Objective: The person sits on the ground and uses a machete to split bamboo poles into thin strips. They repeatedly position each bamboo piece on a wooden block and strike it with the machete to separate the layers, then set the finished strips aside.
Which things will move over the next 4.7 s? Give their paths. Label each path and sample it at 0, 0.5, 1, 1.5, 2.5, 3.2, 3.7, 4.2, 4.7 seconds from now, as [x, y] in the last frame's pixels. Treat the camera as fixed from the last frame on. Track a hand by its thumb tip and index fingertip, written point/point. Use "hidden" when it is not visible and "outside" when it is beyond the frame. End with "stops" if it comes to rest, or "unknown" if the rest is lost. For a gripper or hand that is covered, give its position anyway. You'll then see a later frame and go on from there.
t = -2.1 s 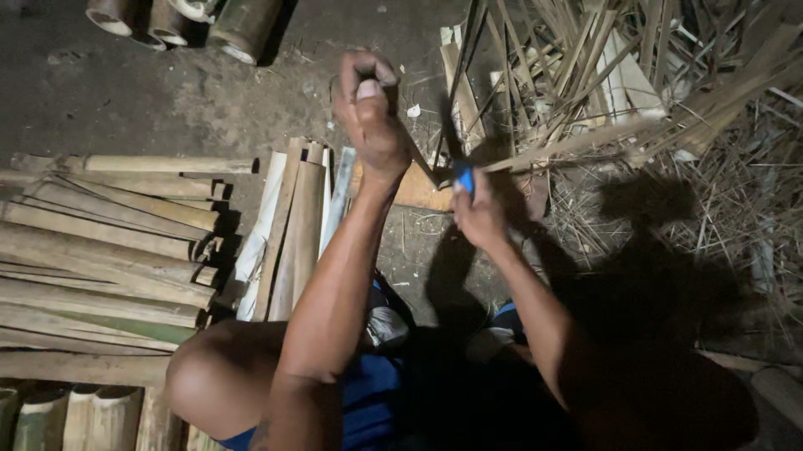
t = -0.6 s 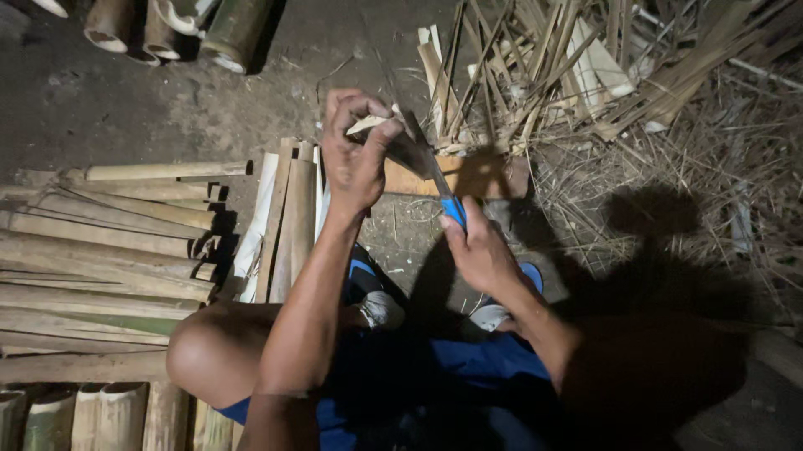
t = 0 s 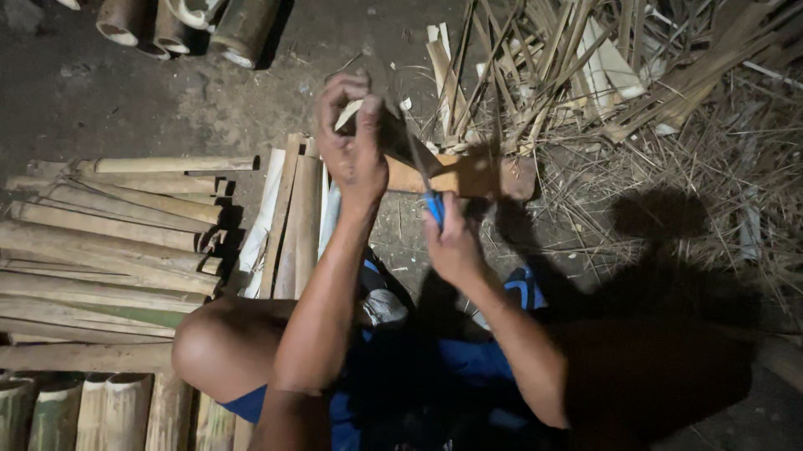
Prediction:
machete with blue handle: [418, 160] [447, 188] [412, 143] [416, 140] [445, 181] [453, 194] [516, 182] [410, 155] [423, 169]
split bamboo slat: [393, 138] [395, 139] [401, 123] [393, 111] [308, 165] [296, 171] [411, 99] [386, 125] [375, 130]
left hand: [373, 105]/[363, 98] [373, 100]/[354, 90] [377, 78]/[359, 81] [385, 74]/[372, 72] [415, 189]/[411, 171] [373, 228]/[374, 221] [381, 49]/outside [349, 85]/[364, 99] [347, 111]/[367, 117]
right hand: [430, 221]/[441, 208] [453, 212]/[463, 210] [426, 199]/[436, 192] [440, 213]/[457, 193] [454, 226]/[463, 216] [456, 236]/[470, 232] [501, 213]/[524, 200] [434, 220]/[443, 199] [440, 223]/[447, 213]

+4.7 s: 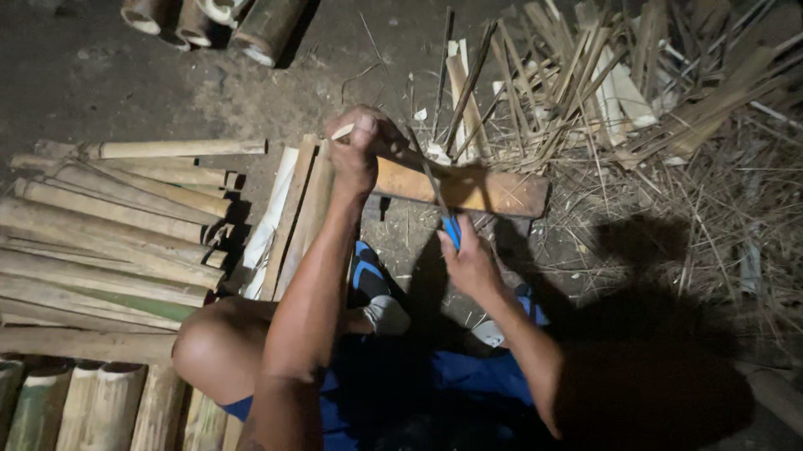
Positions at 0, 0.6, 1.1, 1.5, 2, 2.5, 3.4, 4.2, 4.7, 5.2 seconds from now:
machete with blue handle: [433, 184] [429, 173] [430, 157] [445, 183] [345, 183] [314, 221] [584, 178] [363, 194] [423, 157] [546, 143]
split bamboo slat: [391, 148] [403, 130] [397, 112] [351, 111] [226, 137] [108, 268] hidden hidden hidden hidden
wide split bamboo slat: [314, 207] [314, 207] [314, 207] [314, 207] [314, 207] [314, 207] [314, 207] [316, 232] [324, 139] [534, 201]
left hand: [366, 128]/[385, 134] [413, 112]/[378, 97] [394, 74]/[335, 65] [386, 121]/[350, 104] [296, 197]/[273, 204] [170, 239]/[129, 253] [557, 228]/[563, 201] [333, 241]/[325, 233] [349, 154]/[316, 140] [516, 211]/[514, 149]
right hand: [447, 239]/[455, 230] [439, 238]/[449, 222] [439, 214]/[453, 199] [450, 216]/[459, 205] [375, 231]/[381, 228] [351, 257]/[357, 248] [560, 253]/[566, 250] [392, 247]/[398, 241] [435, 229]/[438, 229] [551, 253]/[568, 210]

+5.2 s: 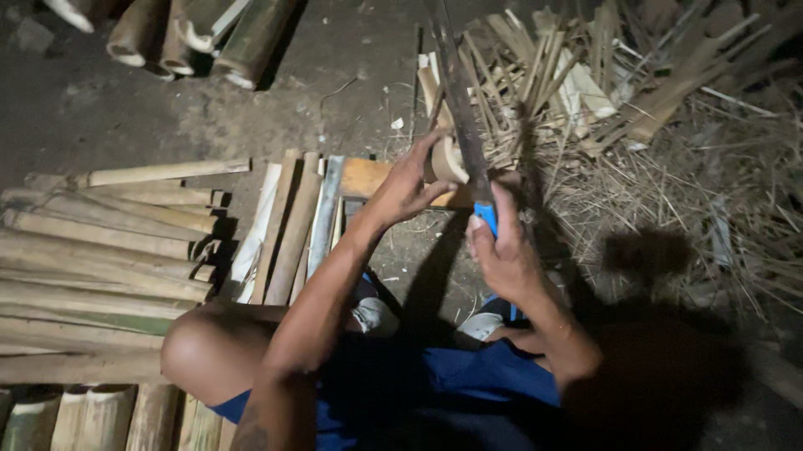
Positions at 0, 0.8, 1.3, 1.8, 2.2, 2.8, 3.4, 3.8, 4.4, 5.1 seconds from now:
machete with blue handle: [464, 119] [464, 107] [445, 103] [460, 119] [444, 47] [411, 175] [409, 173] [401, 137] [426, 109] [433, 187]
wide split bamboo slat: [445, 163] [452, 161] [451, 159] [450, 140] [441, 88] [440, 151] [367, 99] [363, 73] [365, 93] [393, 96]
left hand: [454, 189]/[442, 130] [456, 185]/[453, 128] [450, 181]/[442, 128] [439, 173]/[426, 122] outside [377, 131]/[366, 134] [342, 65]/[345, 45] [364, 67]/[347, 34] [351, 55]/[338, 21] [371, 48]/[362, 19]
right hand: [480, 220]/[492, 180] [481, 220]/[485, 188] [479, 210]/[495, 184] [481, 192]/[495, 156] [497, 146]/[506, 126] [454, 197]/[455, 175] [410, 211]/[415, 210] [417, 192]/[425, 168] [432, 181]/[436, 169] [451, 220]/[455, 210]

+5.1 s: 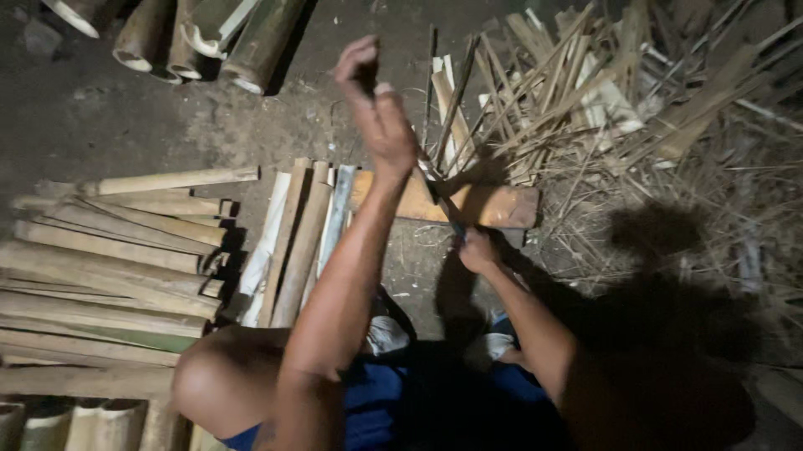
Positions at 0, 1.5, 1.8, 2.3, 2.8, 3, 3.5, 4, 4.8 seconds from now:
machete with blue handle: [442, 203] [448, 218] [418, 205] [422, 182] [417, 202] [439, 202] [445, 210] [402, 153] [462, 244]
wide split bamboo slat: [412, 150] [395, 185] [389, 189] [392, 186] [391, 183] [398, 183] [397, 176] [353, 136] [365, 149]
left hand: [384, 85]/[375, 53] [373, 144]/[368, 140] [356, 145]/[352, 137] [387, 158]/[357, 163] [365, 149]/[345, 159] [382, 148]/[359, 154] [381, 133]/[358, 138] [304, 102]/[262, 95] [344, 138]/[332, 117]
right hand: [460, 239]/[464, 227] [454, 249]/[456, 237] [427, 250]/[437, 231] [439, 254]/[449, 241] [427, 248]/[437, 231] [445, 241]/[454, 238] [451, 235]/[462, 223] [417, 218]/[426, 209] [459, 266]/[467, 259]

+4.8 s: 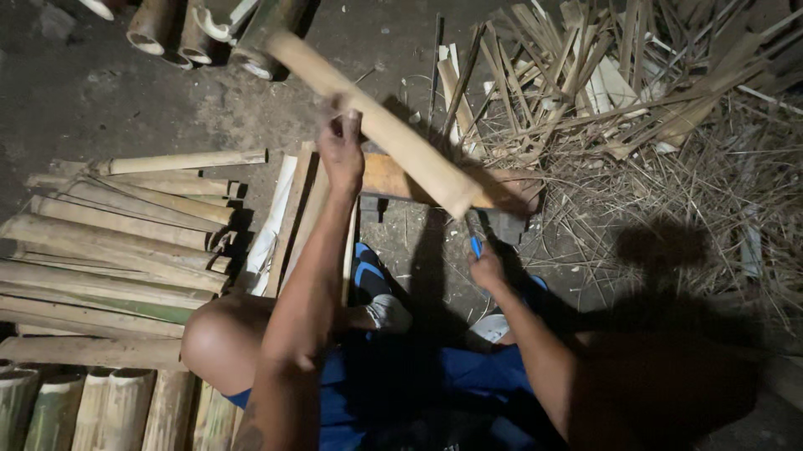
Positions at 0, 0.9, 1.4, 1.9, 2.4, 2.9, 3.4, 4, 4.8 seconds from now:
machete with blue handle: [470, 228] [427, 182] [424, 194] [448, 207] [452, 200] [455, 195] [428, 176] [270, 230] [319, 218]
wide split bamboo slat: [376, 125] [392, 157] [385, 167] [390, 158] [394, 150] [369, 141] [302, 136] [133, 233] [113, 255]
brown split bamboo slat: [291, 223] [291, 223] [291, 223] [291, 223] [291, 223] [291, 223] [291, 223] [291, 223] [227, 239]
left hand: [357, 113]/[346, 93] [351, 111]/[367, 115] [334, 131]/[347, 126] [382, 130]/[331, 94] [394, 113]/[341, 97] [360, 111]/[294, 124] [358, 181]/[326, 173] [242, 248]/[202, 269] [317, 257]/[288, 251]
right hand: [467, 250]/[475, 243] [445, 245]/[452, 227] [435, 241]/[448, 215] [457, 235]/[465, 225] [453, 236]/[471, 218] [456, 238]/[466, 223] [441, 231]/[448, 217] [327, 266]/[333, 258] [366, 263]/[371, 253]

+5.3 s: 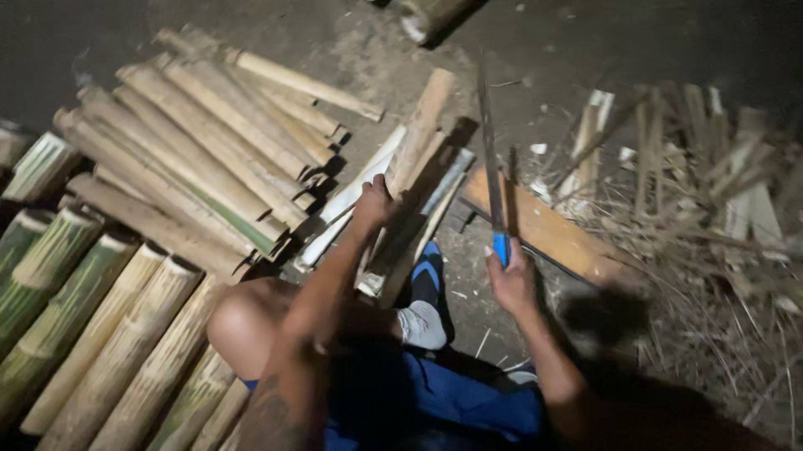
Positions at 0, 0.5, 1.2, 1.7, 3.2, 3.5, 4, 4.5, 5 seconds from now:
machete with blue handle: [492, 175] [662, 196] [739, 234] [733, 229] [724, 222] [669, 188] [592, 204] [558, 234] [620, 231]
brown split bamboo slat: [412, 144] [601, 171] [713, 291] [710, 293] [734, 279] [693, 245] [664, 245] [693, 188] [748, 174]
left hand: [402, 195]/[380, 184] [572, 193]/[578, 137] [653, 297]/[698, 236] [655, 296]/[695, 238] [765, 64]/[732, 31] [722, 89]/[649, 79] [616, 143]/[580, 142] [653, 149]/[669, 139] [750, 133]/[770, 100]
right hand: [489, 252]/[497, 252] [612, 297]/[628, 276] [683, 351]/[719, 316] [672, 351]/[695, 314] [718, 305]/[739, 287] [695, 302]/[718, 278] [611, 290]/[622, 273] [547, 264]/[555, 262] [603, 257]/[633, 239]

